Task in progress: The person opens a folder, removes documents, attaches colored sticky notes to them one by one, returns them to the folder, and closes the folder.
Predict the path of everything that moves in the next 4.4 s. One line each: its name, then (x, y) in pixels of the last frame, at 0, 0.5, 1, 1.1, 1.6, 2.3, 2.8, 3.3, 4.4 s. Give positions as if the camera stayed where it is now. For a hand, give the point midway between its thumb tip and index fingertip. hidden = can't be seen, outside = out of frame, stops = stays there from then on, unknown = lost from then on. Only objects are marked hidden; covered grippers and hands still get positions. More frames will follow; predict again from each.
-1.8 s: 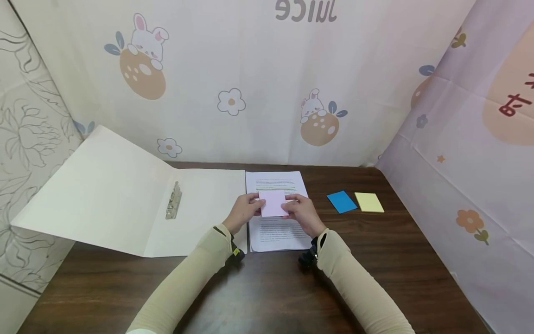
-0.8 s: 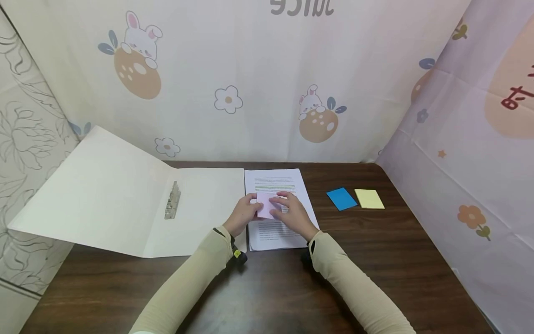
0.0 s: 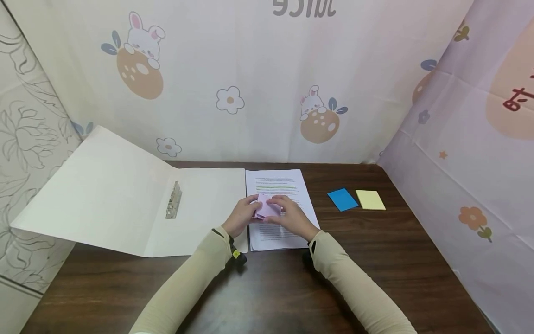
pink sticky note pad: (266, 207) (265, 208) (267, 214) (266, 216) (265, 218) (261, 212) (242, 214) (225, 227) (199, 257)
single pink sticky note: hidden hidden (271, 204) (270, 203) (270, 202) (282, 193) (293, 188) (293, 190) (289, 193)
left hand: (270, 201) (270, 201) (274, 201) (274, 203) (271, 211) (263, 209) (245, 207) (231, 217) (204, 246)
right hand: (272, 212) (274, 212) (282, 206) (281, 206) (282, 208) (293, 194) (301, 193) (303, 194) (300, 197)

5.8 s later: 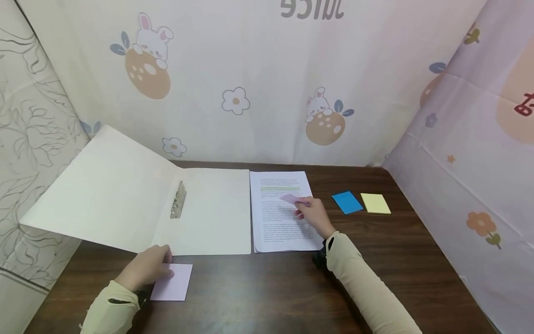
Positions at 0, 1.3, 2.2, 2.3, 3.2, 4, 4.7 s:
pink sticky note pad: (172, 282) (163, 268) stops
single pink sticky note: (291, 199) (288, 199) (280, 202) (280, 202) (272, 207) (267, 209) (265, 205)
left hand: (177, 271) (223, 241) (250, 215) (253, 213) (273, 203) (270, 207) (267, 204)
right hand: (303, 203) (301, 203) (292, 205) (292, 206) (285, 212) (279, 209) (279, 202)

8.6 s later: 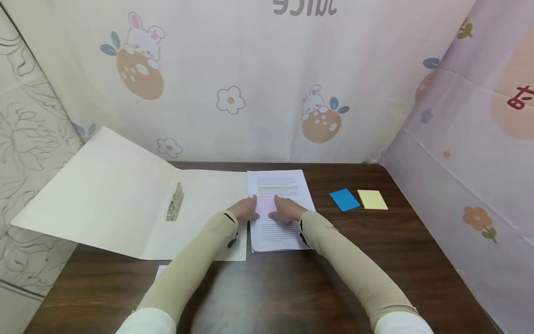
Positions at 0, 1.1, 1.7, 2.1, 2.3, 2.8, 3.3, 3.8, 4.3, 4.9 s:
blue sticky note pad: (345, 199) (345, 199) (345, 199) (345, 199) (342, 199) (341, 198) (343, 198) (343, 199) (341, 201) (331, 198)
left hand: (265, 206) (263, 203) (255, 202) stops
right hand: (280, 206) (288, 204) (311, 196) (335, 191) (343, 192) (351, 199) (353, 200) (357, 201) (355, 202) (348, 194)

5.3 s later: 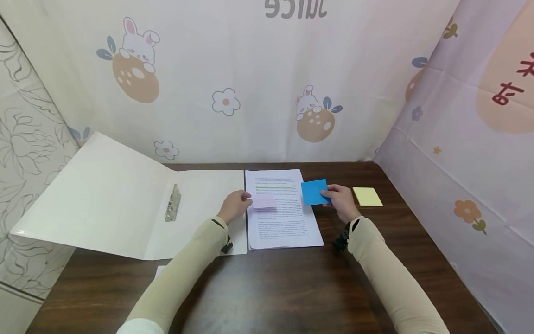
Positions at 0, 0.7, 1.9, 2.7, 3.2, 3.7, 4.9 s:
blue sticky note pad: (315, 192) (300, 195) (280, 200) (276, 202) (274, 206) (272, 207) (271, 215)
left hand: (258, 200) (270, 201) (277, 199) (277, 198) (278, 199) stops
right hand: (332, 189) (317, 190) (296, 197) (291, 196) (283, 201) (277, 206) (282, 206)

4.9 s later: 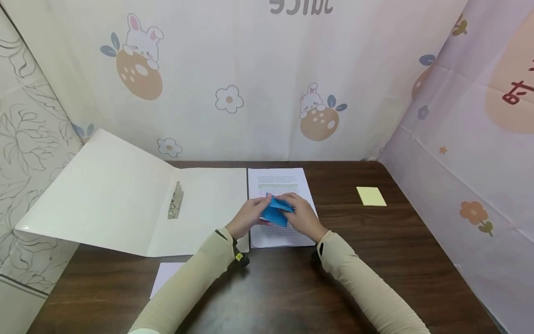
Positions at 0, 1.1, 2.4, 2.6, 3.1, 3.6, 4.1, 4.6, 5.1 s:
blue sticky note pad: (274, 214) (269, 220) (238, 247) (233, 252) (222, 269) (215, 274) stops
single blue sticky note: (281, 204) (289, 188) (302, 191) (301, 193) (299, 195) stops
left hand: (283, 200) (275, 219) (242, 237) (237, 242) (225, 258) (217, 262) (217, 258) (230, 242) (242, 222)
right hand: (285, 205) (303, 187) (317, 194) (316, 195) (314, 197) stops

